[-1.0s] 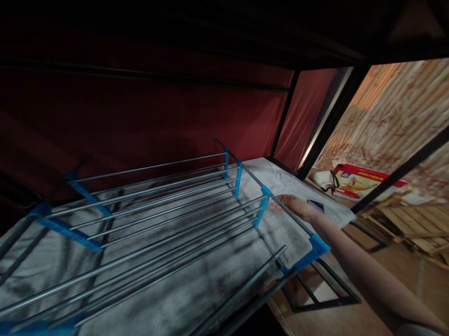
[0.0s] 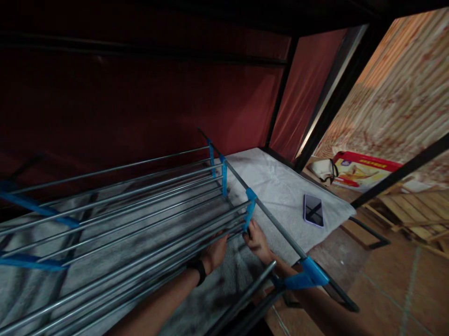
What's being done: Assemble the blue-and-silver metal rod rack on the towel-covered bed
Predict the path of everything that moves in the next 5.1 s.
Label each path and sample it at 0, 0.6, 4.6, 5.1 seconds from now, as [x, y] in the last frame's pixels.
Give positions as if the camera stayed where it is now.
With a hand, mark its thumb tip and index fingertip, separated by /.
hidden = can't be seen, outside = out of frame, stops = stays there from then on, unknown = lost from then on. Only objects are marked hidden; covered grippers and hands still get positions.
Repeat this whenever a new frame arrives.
blue-and-silver metal rod rack: [151, 233] [153, 238] [186, 229] [185, 229]
left hand: [225, 244]/[233, 237] [227, 243]/[236, 236] outside unknown
right hand: [246, 237]/[241, 226] [243, 233]/[240, 227] [125, 315]/[121, 314] [129, 315]/[129, 310]

